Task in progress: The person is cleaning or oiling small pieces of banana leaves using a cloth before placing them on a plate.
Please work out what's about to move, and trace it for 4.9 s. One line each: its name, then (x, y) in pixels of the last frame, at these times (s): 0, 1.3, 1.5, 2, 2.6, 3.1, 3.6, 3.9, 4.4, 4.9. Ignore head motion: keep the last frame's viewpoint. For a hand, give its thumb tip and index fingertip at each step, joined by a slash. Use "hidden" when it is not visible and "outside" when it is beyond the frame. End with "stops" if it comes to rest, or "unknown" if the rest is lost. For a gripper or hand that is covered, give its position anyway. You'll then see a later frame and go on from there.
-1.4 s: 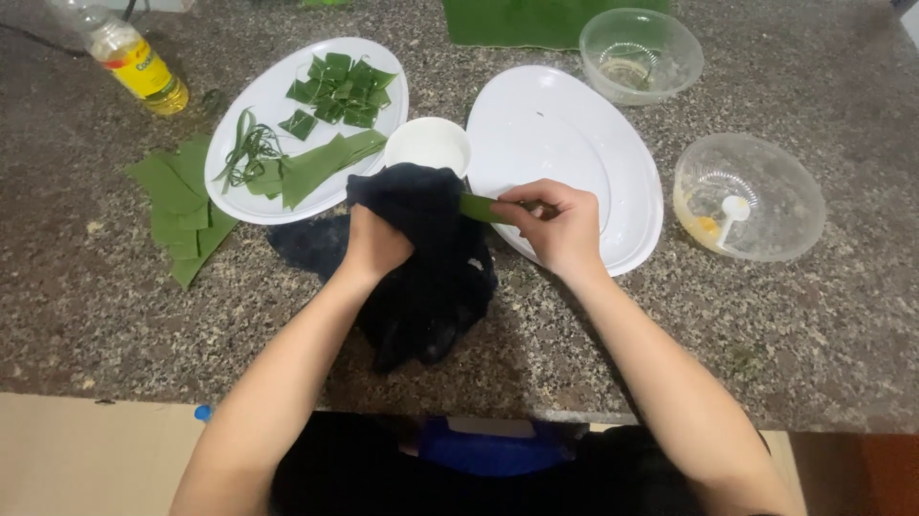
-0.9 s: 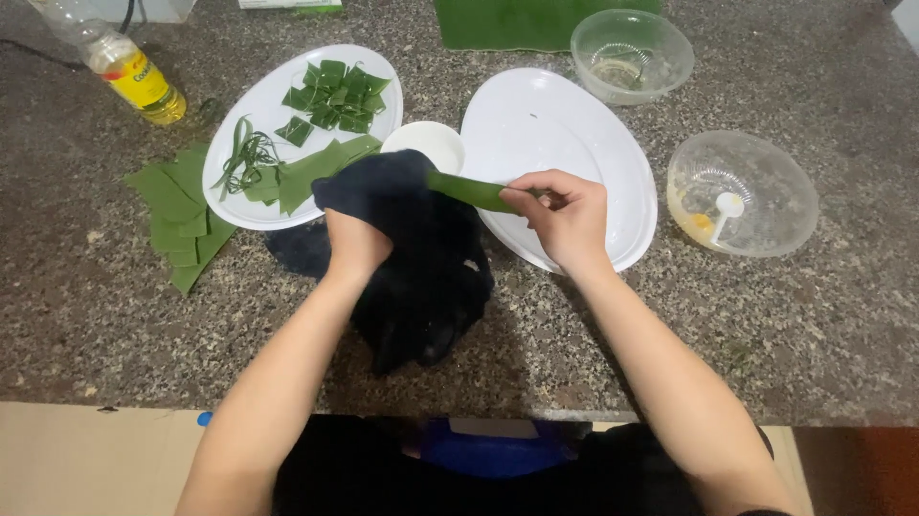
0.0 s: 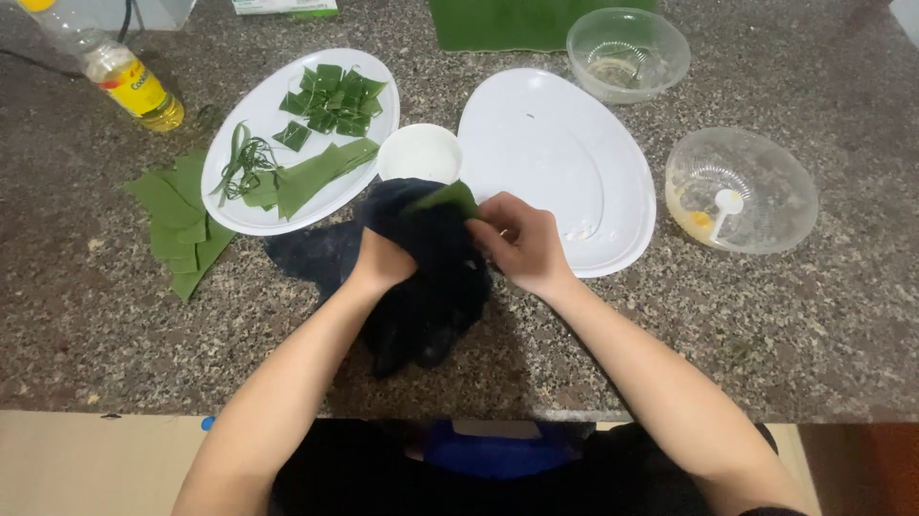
dark cloth: (416, 280) (414, 275) (409, 278) (401, 289) (410, 269) (409, 263) (397, 277) stops
banana leaf strip: (448, 199) (431, 140) (330, 165) (300, 175) (310, 169) (310, 169) (324, 160) (327, 156) (249, 126) (220, 157)
left hand: (458, 250)/(450, 246) (464, 278)/(439, 274) (449, 280)/(453, 258) (450, 280)/(439, 274) (456, 277)/(473, 240) (438, 293)/(419, 294) (327, 194)/(317, 172) (318, 195)/(311, 186) (213, 154)/(219, 140) (182, 169)/(121, 137)
right hand: (468, 222)/(476, 221) (448, 166)/(452, 166) (368, 142)/(364, 155) (340, 152)/(311, 136) (554, 91)/(547, 78) (549, 211)/(552, 206) (446, 341)/(434, 302) (462, 308)/(461, 272) (471, 294)/(467, 266) (473, 293)/(469, 267)

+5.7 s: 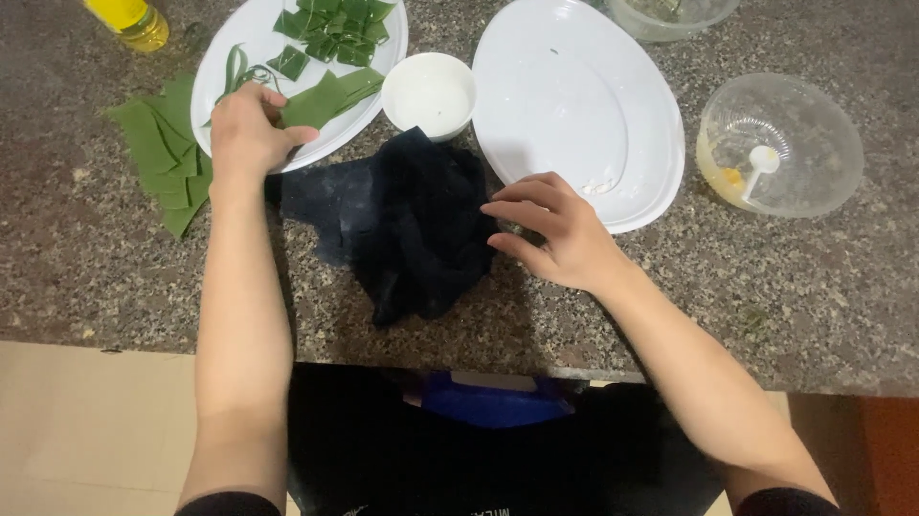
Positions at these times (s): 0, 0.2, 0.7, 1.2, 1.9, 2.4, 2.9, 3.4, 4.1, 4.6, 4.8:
dark cloth: (402, 222) (402, 222) (402, 222) (428, 242) (439, 224) (434, 220) (436, 216) (427, 220) (437, 194) (428, 218) (414, 217)
banana leaf strip: (312, 103) (314, 103) (466, 160) (566, 120) (580, 108) (589, 154) (590, 135) (549, 149) (549, 160) (550, 151) (577, 183)
left hand: (315, 132)/(280, 109) (309, 128)/(289, 118) (396, 119)/(430, 141) (467, 231)/(481, 197) (534, 169)/(548, 102) (527, 166)/(554, 163) (515, 190)/(539, 158) (532, 184)/(509, 205) (433, 109)/(440, 106) (503, 178)/(520, 174) (509, 208)/(510, 203)
right hand: (490, 238)/(487, 212) (492, 236)/(488, 212) (505, 222)/(544, 138) (573, 148)/(547, 172) (582, 153)/(554, 175) (561, 171)/(553, 192) (546, 182)/(581, 130) (548, 195)/(586, 101) (509, 218)/(559, 108) (519, 239)/(522, 219) (540, 186)/(557, 179)

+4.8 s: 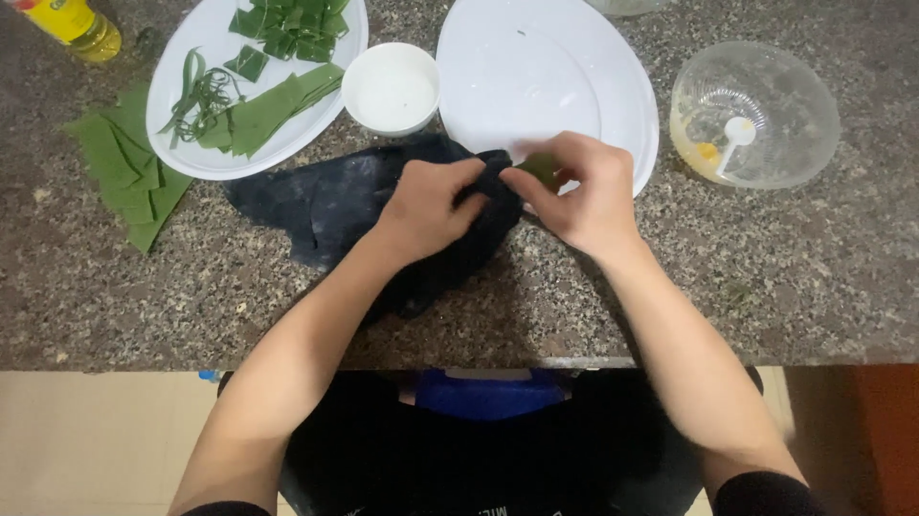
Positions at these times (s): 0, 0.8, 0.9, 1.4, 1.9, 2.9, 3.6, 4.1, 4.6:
dark cloth: (381, 215) (407, 212) (402, 210) (385, 219) (387, 222) (380, 222) (400, 230) (375, 201) (360, 157)
banana leaf strip: (538, 169) (555, 82) (527, 95) (496, 120) (509, 120) (462, 105) (477, 159) (505, 151) (511, 177)
left hand: (478, 199)/(478, 194) (453, 147)/(465, 163) (460, 150)/(469, 158) (459, 163)/(483, 159) (458, 155)/(459, 165) (435, 150)/(450, 138) (415, 141)/(446, 114) (456, 157)/(485, 131) (465, 156)/(487, 128)
right hand: (506, 174)/(522, 166) (594, 103)/(606, 95) (565, 120)/(584, 113) (517, 165)/(543, 122) (508, 94)/(509, 104) (464, 161)/(464, 150) (474, 170)/(471, 156) (479, 168)/(487, 174) (477, 178)/(492, 200)

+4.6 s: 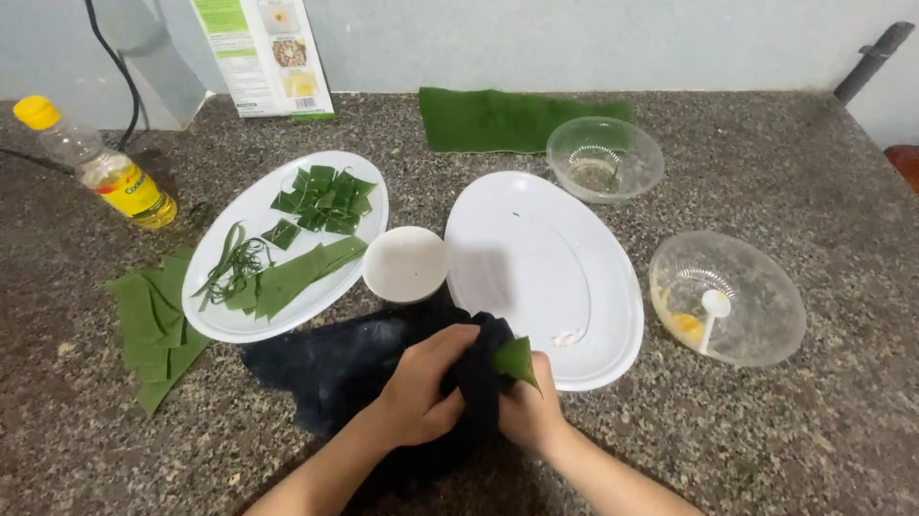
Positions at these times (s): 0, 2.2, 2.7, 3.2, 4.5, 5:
dark cloth: (381, 373) hidden hidden (426, 398) (403, 407) (408, 340)
banana leaf strip: (514, 360) hidden hidden hidden (543, 238) (526, 233)

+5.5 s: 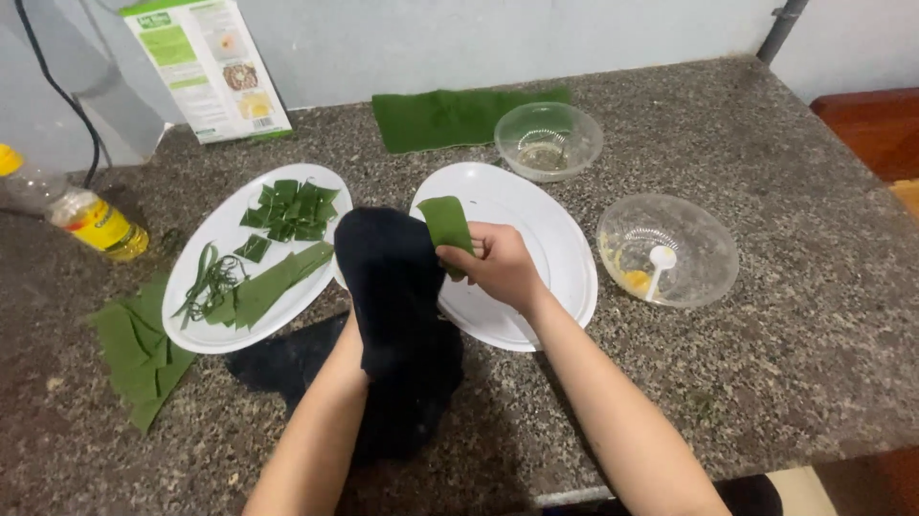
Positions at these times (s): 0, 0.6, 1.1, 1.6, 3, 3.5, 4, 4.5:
dark cloth: (391, 337) (393, 354) (397, 341) (397, 363) (392, 354) (393, 351) (387, 362) (387, 365)
banana leaf strip: (448, 234) (456, 231) (447, 233) (429, 245) (396, 245) (398, 264) hidden hidden
left hand: (363, 236)/(352, 228) (442, 277)/(447, 229) (409, 251)/(404, 227) (428, 268)/(429, 273) (386, 249)/(390, 254) (369, 245)/(373, 260) (408, 261)/(395, 281) (429, 273)/(408, 291)
right hand: (435, 252)/(447, 262) (438, 253)/(451, 273) (440, 246)/(455, 275) (435, 265)/(454, 284) (427, 280)/(437, 289) (419, 298)/(425, 295) (429, 261)/(426, 266) (440, 265)/(426, 257)

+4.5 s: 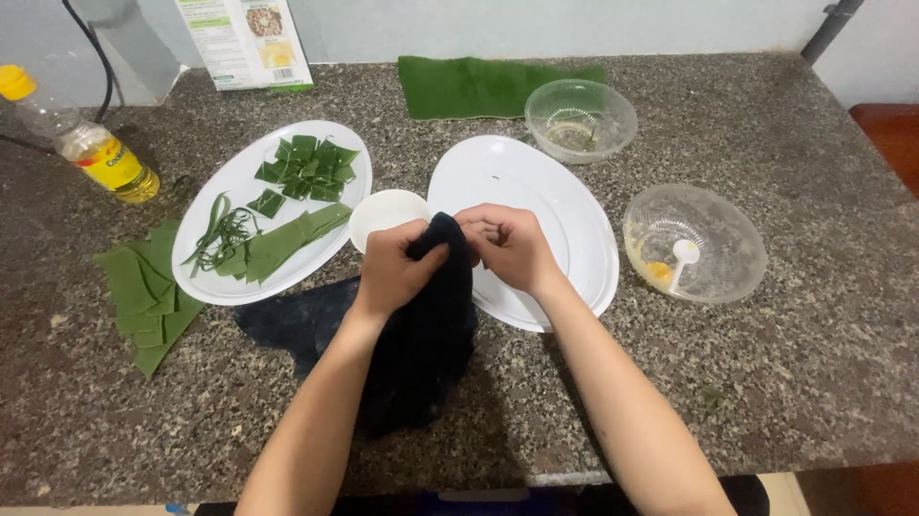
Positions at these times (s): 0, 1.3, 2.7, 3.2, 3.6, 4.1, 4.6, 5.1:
banana leaf strip: hidden hidden (466, 211) (480, 195) (477, 199) (432, 186) (432, 220) (465, 268)
left hand: (453, 240)/(429, 257) (446, 239)/(430, 253) (430, 221)/(449, 210) (392, 204)/(414, 208) (431, 235)/(447, 236) (442, 228)/(457, 239) (408, 208)/(419, 234) (411, 212)/(423, 235)
right hand: (463, 234)/(450, 224) (468, 243)/(456, 223) (465, 233)/(476, 209) (498, 207)/(514, 186) (482, 202)/(485, 198) (456, 231)/(465, 215) (462, 272)/(457, 247) (474, 289)/(460, 268)

